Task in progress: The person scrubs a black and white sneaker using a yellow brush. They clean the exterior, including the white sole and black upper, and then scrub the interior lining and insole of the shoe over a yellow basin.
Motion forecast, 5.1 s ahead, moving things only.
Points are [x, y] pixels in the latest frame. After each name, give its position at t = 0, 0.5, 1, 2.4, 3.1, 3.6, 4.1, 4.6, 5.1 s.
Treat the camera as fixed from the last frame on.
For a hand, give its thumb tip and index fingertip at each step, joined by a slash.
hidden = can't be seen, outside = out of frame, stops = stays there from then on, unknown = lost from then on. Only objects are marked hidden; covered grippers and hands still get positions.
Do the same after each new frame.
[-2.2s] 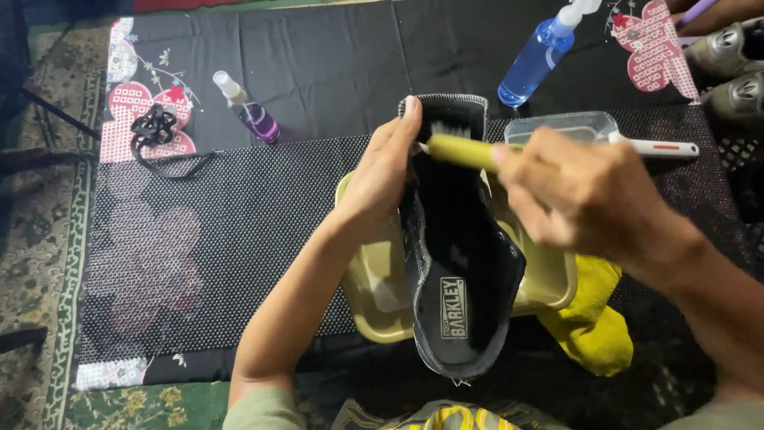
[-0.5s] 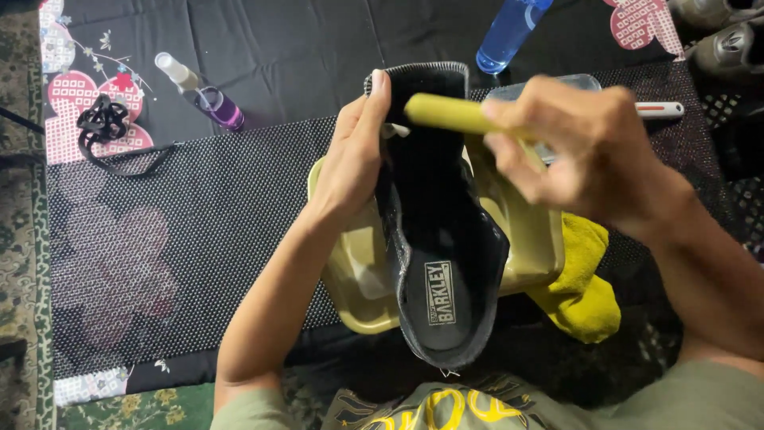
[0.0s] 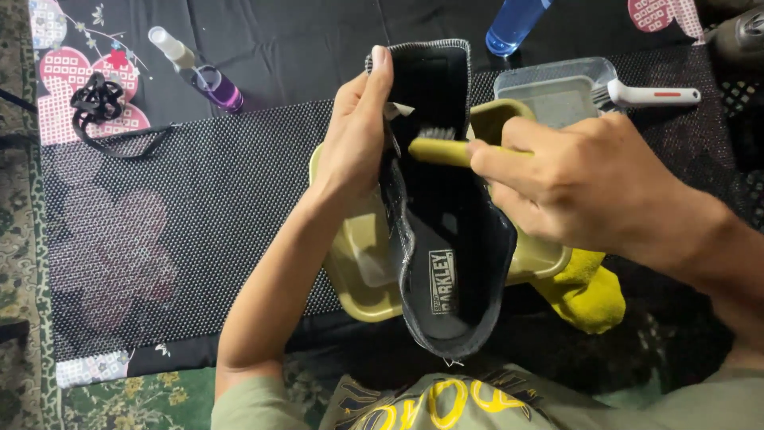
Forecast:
black and white high-top sneaker: [442, 201] [435, 200] [435, 198] [440, 193] [443, 192] [443, 193] [488, 229] [488, 240] [505, 217]
yellow scrub brush: [466, 154] [457, 218] [457, 235] [607, 141] [601, 134] [610, 122] [655, 119] [623, 132] [665, 148]
left hand: [381, 48]/[397, 110] [382, 53]/[445, 92] [386, 61]/[372, 112] [412, 66]/[430, 91] [460, 290]/[363, 192] [383, 287]/[385, 270] [402, 134]/[426, 137] [482, 126]/[501, 154] [455, 134]/[480, 85]
right hand: [495, 172]/[481, 155] [477, 243]/[459, 206] [481, 272]/[461, 238] [616, 157]/[617, 134] [607, 144]/[611, 128] [623, 141]/[621, 139] [661, 145]/[651, 140] [631, 158]/[618, 152] [676, 183]/[676, 147]

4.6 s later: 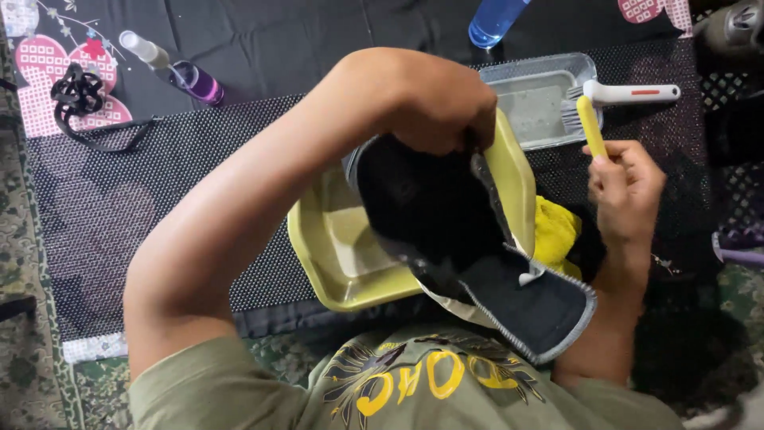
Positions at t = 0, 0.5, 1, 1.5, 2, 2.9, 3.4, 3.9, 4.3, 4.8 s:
black and white high-top sneaker: [456, 239] [466, 225] [446, 223] [448, 212] [449, 211] [446, 212] [444, 212] [446, 215] stops
yellow scrub brush: [593, 134] [618, 162] [429, 182] [446, 232] [423, 203] [449, 214] [467, 209] [454, 200] [480, 211] [478, 216]
left hand: [451, 135]/[471, 159] [419, 150]/[444, 103] [382, 116]/[407, 96] stops
right hand: [598, 160]/[588, 153] [623, 197]/[630, 160] [465, 216]/[425, 173] [493, 264]/[440, 221] [472, 237]/[412, 193] [495, 253]/[442, 214] [498, 245]/[458, 203] [498, 233]/[445, 192] [520, 250]/[472, 211] [526, 254]/[477, 217]

